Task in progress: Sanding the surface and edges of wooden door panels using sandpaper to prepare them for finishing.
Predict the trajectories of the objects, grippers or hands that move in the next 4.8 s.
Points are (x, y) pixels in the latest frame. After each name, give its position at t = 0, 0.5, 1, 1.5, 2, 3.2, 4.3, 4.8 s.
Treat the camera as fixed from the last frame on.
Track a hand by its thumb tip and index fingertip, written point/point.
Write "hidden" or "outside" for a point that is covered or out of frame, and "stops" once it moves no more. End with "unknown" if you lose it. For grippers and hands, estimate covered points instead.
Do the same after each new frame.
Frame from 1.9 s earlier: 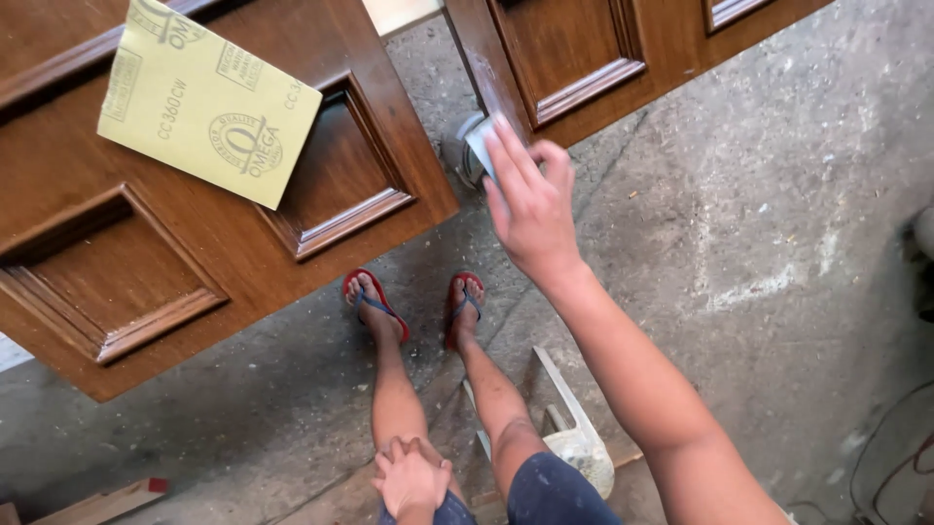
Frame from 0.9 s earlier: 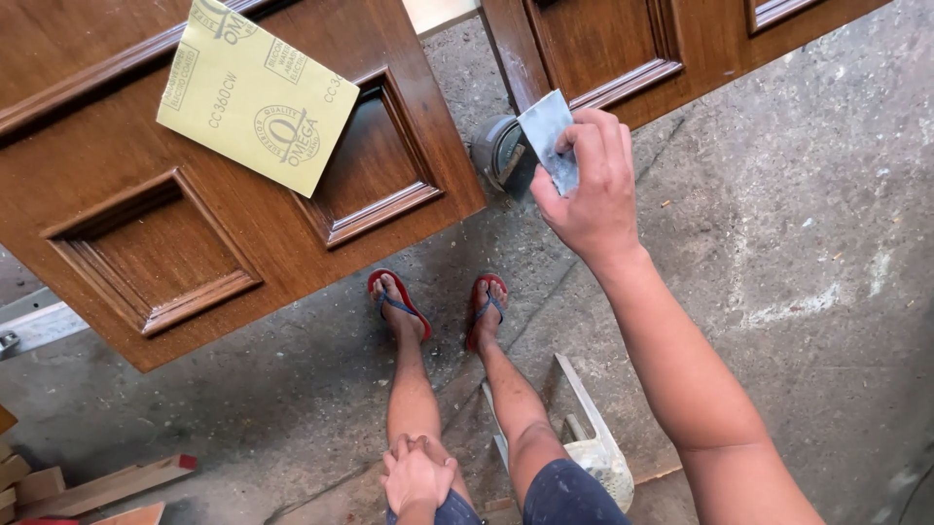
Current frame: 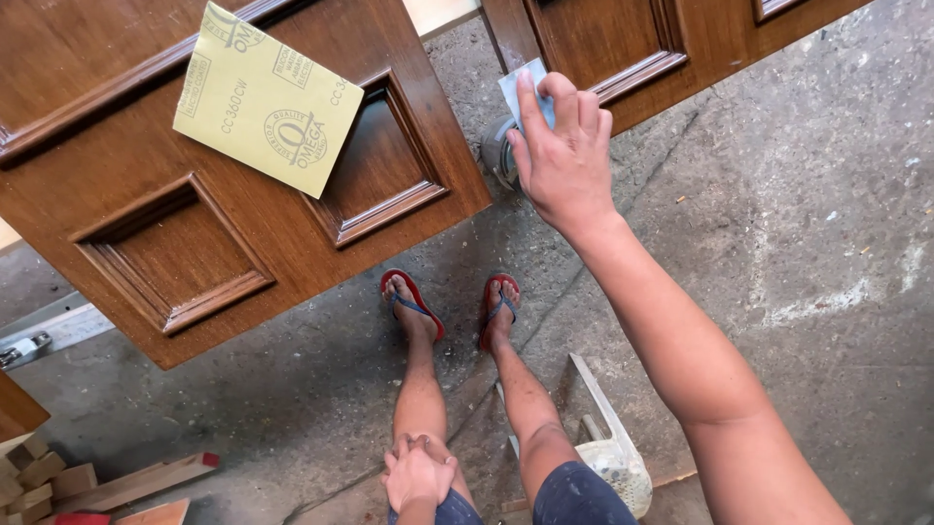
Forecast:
small folded gray sandpaper piece: (531, 102) (525, 115) (528, 126) (514, 103) (537, 150) (524, 135) (519, 137) (521, 117)
left hand: (450, 459)/(428, 443) (462, 459)/(441, 445) (467, 459)/(447, 446) (473, 459)/(449, 445) (481, 460)/(459, 450) stops
right hand: (512, 137)/(526, 82) (519, 141)/(523, 94) (522, 157)/(534, 100) (513, 138)/(522, 80) (530, 173)/(531, 121) (516, 160)/(517, 112) (509, 160)/(510, 112) (514, 154)/(518, 106)

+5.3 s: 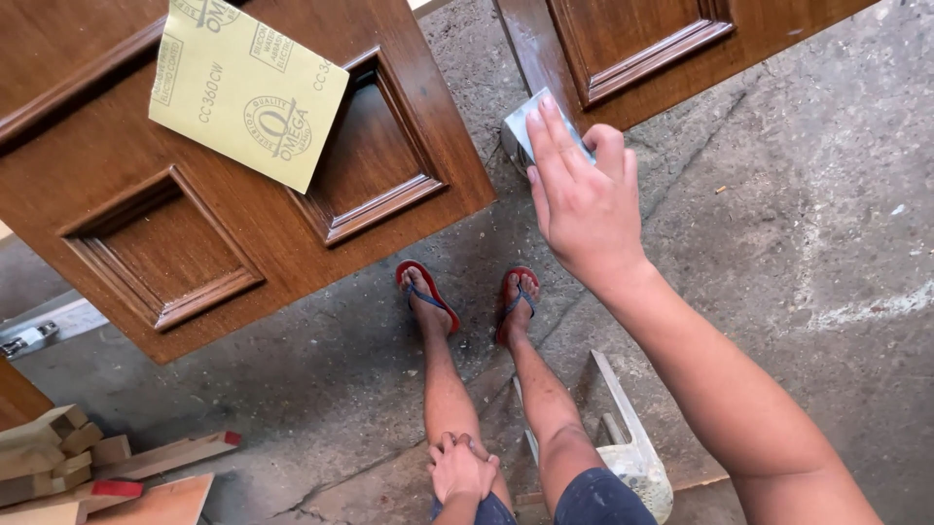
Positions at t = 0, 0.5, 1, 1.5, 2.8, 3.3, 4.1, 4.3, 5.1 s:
small folded gray sandpaper piece: (541, 133) (537, 102) (667, 306) (657, 351) (562, 191) (579, 182) (578, 150) (578, 156) (583, 169)
left hand: (493, 457)/(471, 449) (493, 458)/(470, 446) (503, 298)/(522, 261) (550, 232)/(593, 180) (515, 490)/(462, 436) (509, 485)/(458, 433) stops
right hand: (531, 161)/(532, 107) (525, 137)/(529, 82) (672, 327)/(667, 306) (669, 353)/(671, 330) (575, 202)/(594, 163) (569, 206)/(587, 152) (564, 180)/(588, 114) (563, 180)/(587, 115) (566, 189)/(591, 124)

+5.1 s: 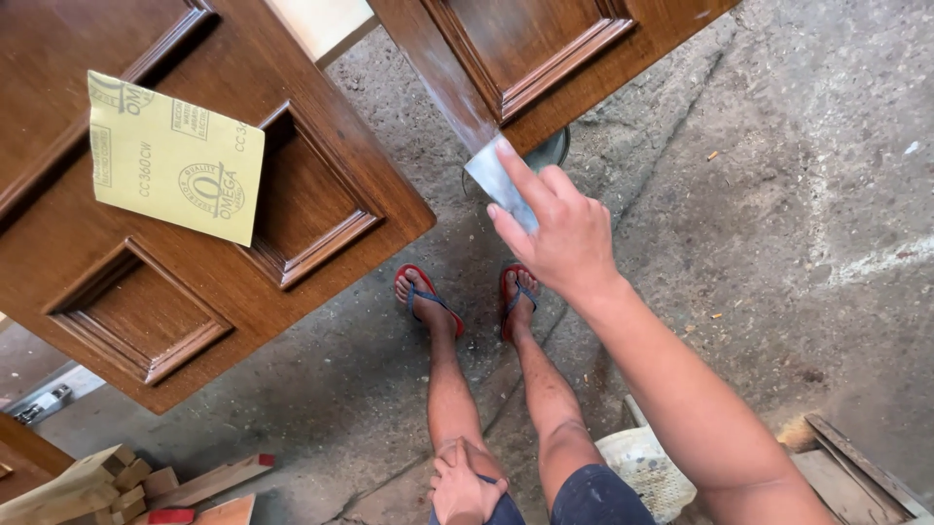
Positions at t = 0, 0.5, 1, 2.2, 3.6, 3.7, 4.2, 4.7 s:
small folded gray sandpaper piece: (504, 184) (500, 176) (501, 184) (532, 374) (507, 152) (515, 146) (498, 158) (511, 157)
left hand: (506, 479)/(457, 438) (504, 478)/(457, 438) (504, 477)/(456, 438) (515, 413)/(526, 355) (503, 197)/(527, 136) (507, 194)/(534, 132) (496, 198)/(524, 140) (493, 205)/(527, 153)
right hand: (491, 205)/(503, 139) (492, 204)/(502, 138) (498, 211)/(502, 153) (545, 403)/(499, 267) (429, 463)/(468, 420) (426, 454)/(465, 410) (431, 433)/(458, 402) (444, 432)/(469, 403)

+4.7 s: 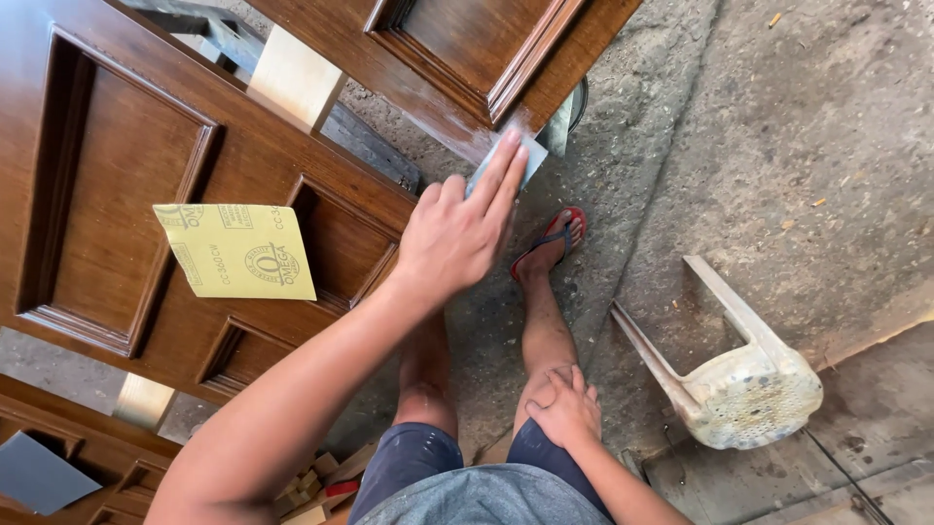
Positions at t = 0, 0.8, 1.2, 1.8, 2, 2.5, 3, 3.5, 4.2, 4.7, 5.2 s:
small folded gray sandpaper piece: (508, 165) (503, 181) (521, 158) (516, 157) (499, 175) (521, 143) (520, 145) (556, 295) (603, 193) (515, 178) (506, 178)
left hand: (504, 215)/(522, 157) (499, 220)/(524, 162) (523, 215)/(532, 151) (517, 209)/(528, 147) (507, 217)/(518, 156) (523, 204)/(529, 134) (521, 202)/(532, 133) (545, 322)/(553, 271) (518, 228)/(506, 147) (496, 391)/(468, 344) (484, 413)/(441, 369)
right hand: (531, 404)/(549, 371) (531, 400)/(551, 369) (530, 400)/(547, 370) (529, 399)/(545, 371) (527, 399)/(544, 371) (525, 399)/(541, 372) (527, 400)/(541, 373) (551, 325)/(568, 279) (586, 219)/(609, 191) (513, 203)/(503, 155) (504, 202)/(491, 148)

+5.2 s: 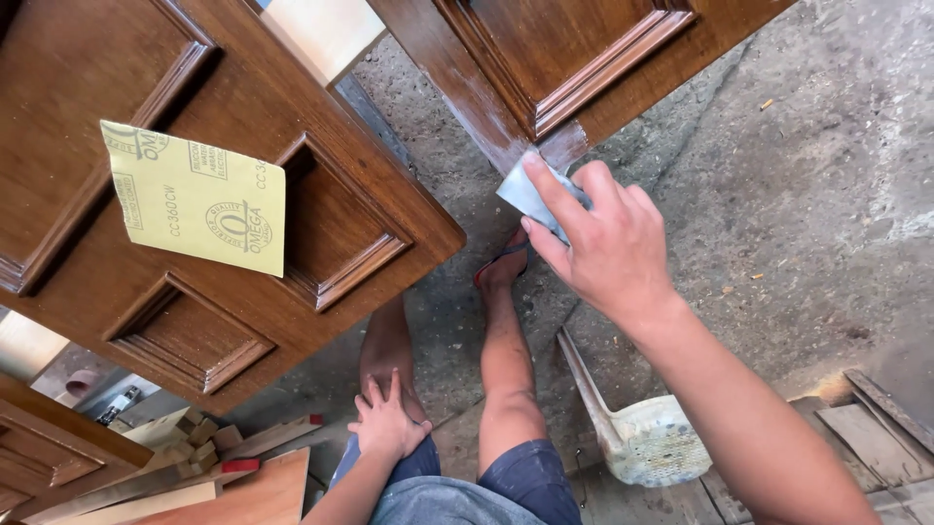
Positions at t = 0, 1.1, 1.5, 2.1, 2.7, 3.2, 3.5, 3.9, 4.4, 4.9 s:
small folded gray sandpaper piece: (539, 197) (555, 221) (539, 189) (526, 181) (547, 204) (537, 186) (544, 200) (545, 199) (542, 191) (538, 181)
left hand: (430, 423)/(394, 368) (437, 406)/(402, 359) (434, 403)/(401, 359) (431, 402)/(401, 358) (435, 397)/(405, 359) stops
right hand: (527, 220)/(533, 161) (551, 236)/(582, 233) (523, 216)/(529, 166) (512, 208)/(527, 153) (530, 229)/(539, 173) (523, 216)/(529, 158) (526, 225)/(535, 169) (527, 219)/(533, 163) (527, 215)/(534, 158) (521, 211)/(530, 152)

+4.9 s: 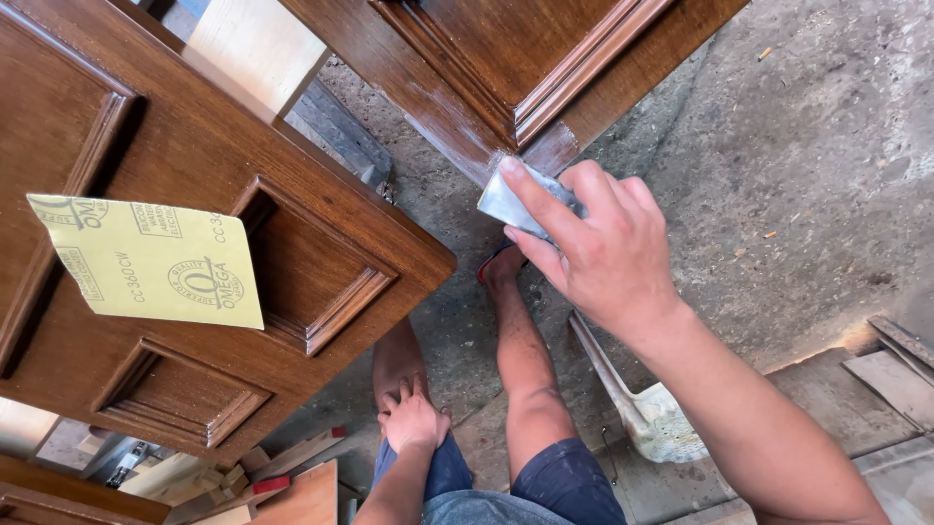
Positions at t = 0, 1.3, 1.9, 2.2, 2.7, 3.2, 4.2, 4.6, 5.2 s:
small folded gray sandpaper piece: (524, 198) (656, 305) (580, 240) (539, 223) (521, 201) (516, 204) (536, 208) (524, 205) (657, 302)
left hand: (446, 410)/(414, 374) (537, 240)/(477, 147) (527, 333)/(523, 272) (429, 420)/(410, 365) (432, 417)/(415, 369) (432, 414)/(413, 368) (438, 406)/(413, 361) (440, 406)/(413, 363) (571, 257)/(483, 153)
right hand: (510, 232)/(511, 168) (644, 322)/(665, 312) (545, 264)/(585, 235) (520, 240)/(544, 228) (490, 218)/(513, 172) (486, 215)/(507, 171) (513, 225)/(523, 179) (505, 226)/(513, 179) (639, 319)/(666, 299)

